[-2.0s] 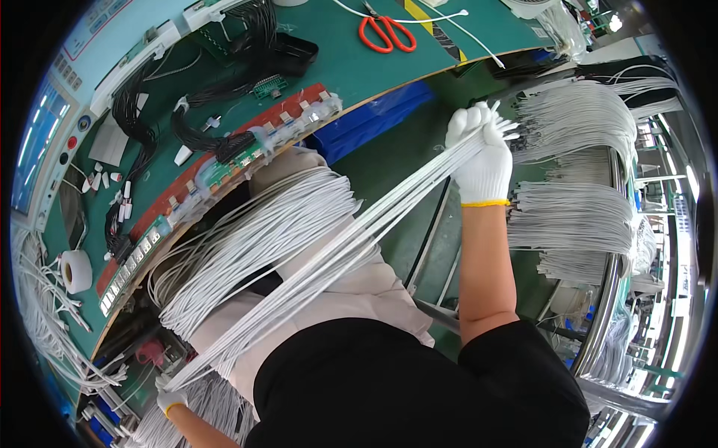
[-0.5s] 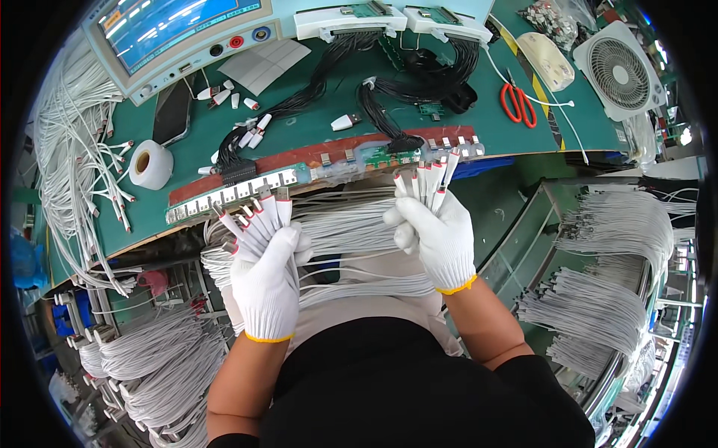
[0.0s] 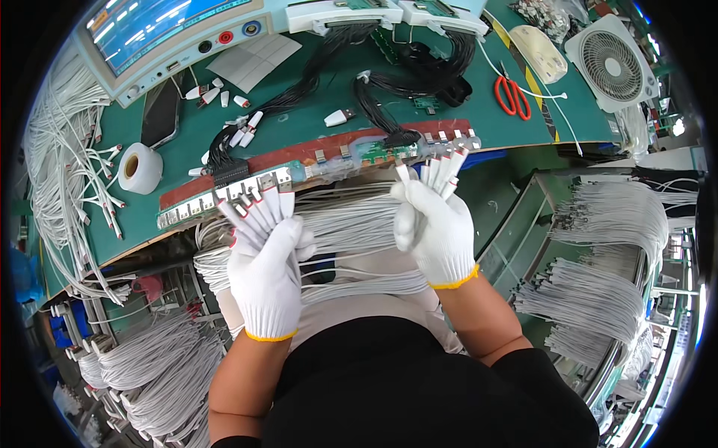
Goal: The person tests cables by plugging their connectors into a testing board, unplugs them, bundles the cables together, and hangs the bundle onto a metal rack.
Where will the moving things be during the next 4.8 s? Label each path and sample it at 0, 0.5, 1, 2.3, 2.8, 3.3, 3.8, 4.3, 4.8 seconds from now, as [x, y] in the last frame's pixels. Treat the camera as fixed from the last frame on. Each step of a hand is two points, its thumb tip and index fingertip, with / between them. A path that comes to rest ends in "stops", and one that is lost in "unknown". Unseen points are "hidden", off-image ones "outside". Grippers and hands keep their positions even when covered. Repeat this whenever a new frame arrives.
bundle of white USB cables: [357, 284] [353, 287] [360, 286] [351, 285] [341, 292] [343, 288] [351, 288] [347, 289] [333, 294]
left hand: [287, 220]/[284, 202] [279, 237]/[286, 218] [266, 233]/[269, 217] [259, 225]/[264, 207] [245, 229]/[256, 218] [238, 227]/[248, 217] [234, 225]/[245, 213] [234, 234]/[246, 234] [240, 218]/[252, 217]
right hand: [415, 182]/[397, 189] [414, 182]/[397, 189] [417, 182]/[397, 189] [408, 172]/[397, 178] [414, 172]/[401, 175] [407, 185]/[393, 191] [394, 182]/[378, 186] [401, 182]/[395, 189] [411, 179]/[404, 187]

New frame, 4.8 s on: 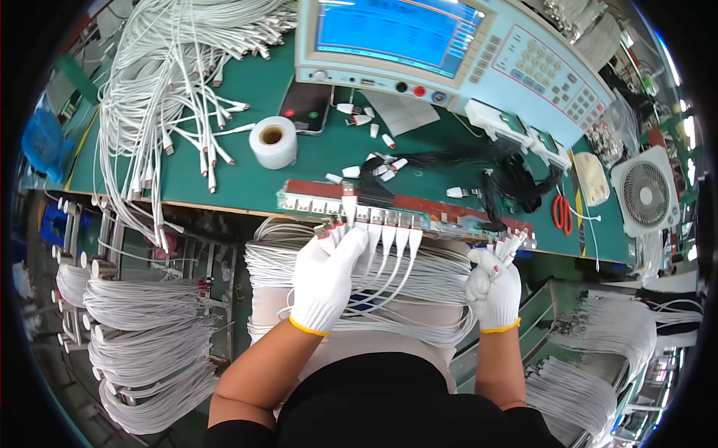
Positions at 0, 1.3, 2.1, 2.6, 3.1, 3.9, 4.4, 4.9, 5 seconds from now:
bundle of white USB cables: [398, 321] [408, 320] [407, 319] [413, 317] [409, 318] [408, 317] [409, 317] [401, 322] [403, 320]
left hand: [353, 232]/[361, 235] [331, 246]/[343, 250] [313, 225]/[322, 222] [291, 215]/[307, 220] [292, 216]/[309, 219] [283, 207]/[308, 223] [279, 199]/[289, 213] [311, 93]/[290, 77] [331, 111]/[306, 91]
right hand: [481, 253]/[474, 257] [486, 244]/[470, 252] [478, 253]/[467, 255] [489, 250]/[470, 259] [494, 243]/[469, 252] [482, 245]/[468, 261] [481, 248]/[466, 261] [494, 245]/[479, 246] [495, 247]/[482, 247]

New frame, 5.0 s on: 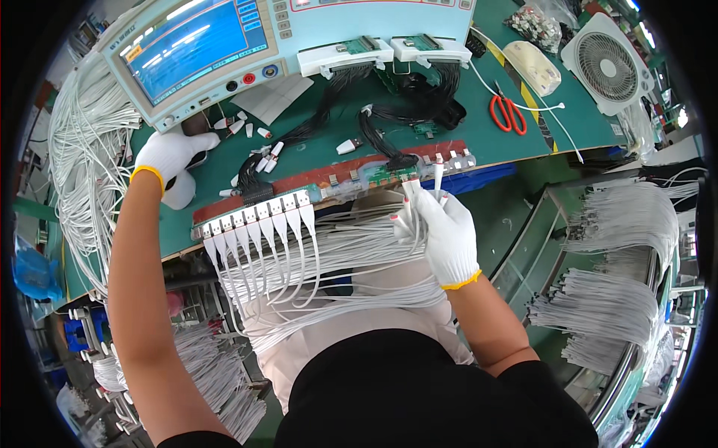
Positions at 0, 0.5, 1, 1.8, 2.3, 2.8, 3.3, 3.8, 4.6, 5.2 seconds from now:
left hand: [211, 136]/[191, 129] [196, 122]/[188, 110] [171, 137]/[167, 130] [130, 195]/[132, 180] [136, 194]/[136, 179] unknown
right hand: [422, 185]/[410, 190] [408, 208]/[400, 213] [406, 189]/[395, 204] [435, 193]/[423, 204] [399, 201]/[390, 212] [419, 192]/[395, 213] [416, 191]/[404, 208] [418, 190]/[402, 205] [408, 177]/[390, 195] [404, 176]/[382, 203]

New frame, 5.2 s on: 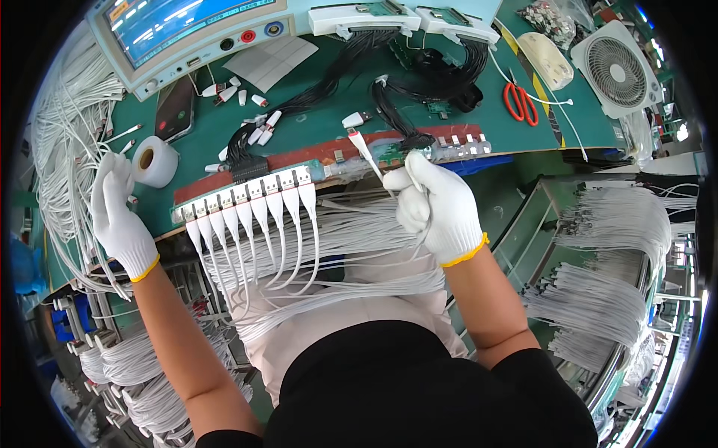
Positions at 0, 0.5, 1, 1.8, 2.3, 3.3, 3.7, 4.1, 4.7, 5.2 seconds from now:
bundle of white USB cables: [350, 289] [343, 295] [368, 277] [336, 293] [347, 317] [334, 298] stops
bundle of white USB cables: hidden hidden hidden hidden hidden hidden [306, 217] [288, 268] [294, 276] [324, 243]
left hand: [109, 178]/[113, 159] [238, 252]/[255, 237] [246, 259]/[265, 249] [307, 215]/[336, 218] [331, 248]/[370, 253] [201, 278]/[204, 286] [253, 288]/[255, 284] [250, 267]/[269, 259] [123, 301]/[126, 277] [183, 271]/[194, 249]
right hand: [417, 158]/[392, 185] [419, 157]/[397, 198] [497, 194]/[477, 190] [369, 268]/[362, 230] [325, 344]/[310, 314] [384, 212]/[384, 180] [293, 219]/[305, 204] [298, 279]/[300, 260] [407, 238]/[402, 227] [429, 262]/[432, 223]

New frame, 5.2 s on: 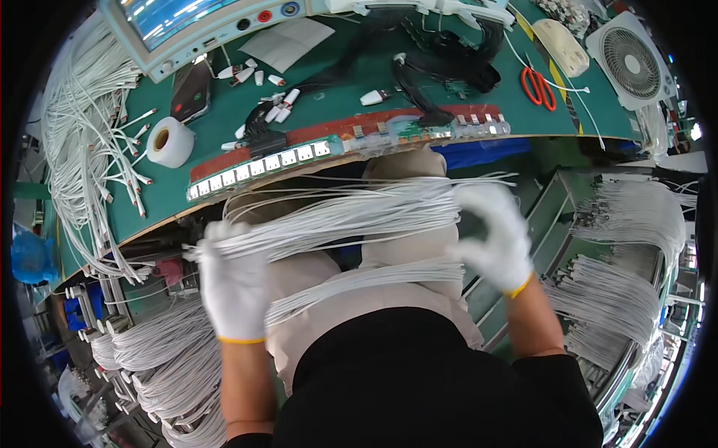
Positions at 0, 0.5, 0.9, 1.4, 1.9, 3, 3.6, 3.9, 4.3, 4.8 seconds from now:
bundle of white USB cables: [348, 218] [339, 228] [328, 236] [330, 236] [384, 273] [384, 269] [390, 262] [393, 264] [398, 264] [390, 268]
left hand: [199, 246]/[211, 224] [268, 240]/[279, 210] [257, 244]/[274, 222] [196, 265]/[209, 245] [233, 247]/[247, 234] [171, 278]/[180, 276] [323, 207]/[326, 189] [317, 207]/[318, 189] [326, 192]/[333, 177] [324, 184]/[328, 171]
right hand: [453, 243]/[457, 202] [375, 220]/[344, 213] [374, 209]/[343, 203] [429, 185]/[413, 181] [527, 167]/[514, 166] [584, 182]/[576, 178] [445, 160]/[425, 165] [441, 169]/[428, 174] [441, 163]/[437, 168] [442, 158]/[433, 166]

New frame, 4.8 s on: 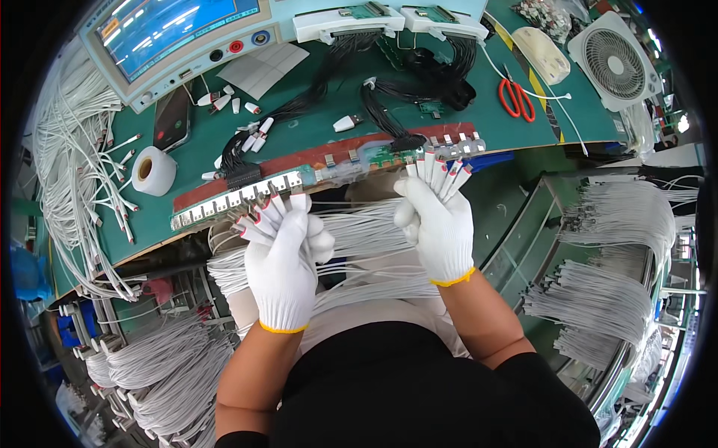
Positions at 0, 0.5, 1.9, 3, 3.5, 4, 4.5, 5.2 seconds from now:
left hand: [297, 213]/[301, 200] [287, 220]/[292, 214] [274, 226]/[278, 217] [256, 231]/[260, 220] [260, 235]/[262, 223] [257, 224]/[256, 212] [248, 228]/[256, 217] [232, 229]/[250, 222]
right hand: [412, 181]/[404, 189] [426, 180]/[405, 188] [419, 181]/[407, 188] [419, 180]/[403, 191] [431, 181]/[417, 184] [420, 179]/[404, 194] [426, 177]/[405, 190] [421, 182]/[399, 193]

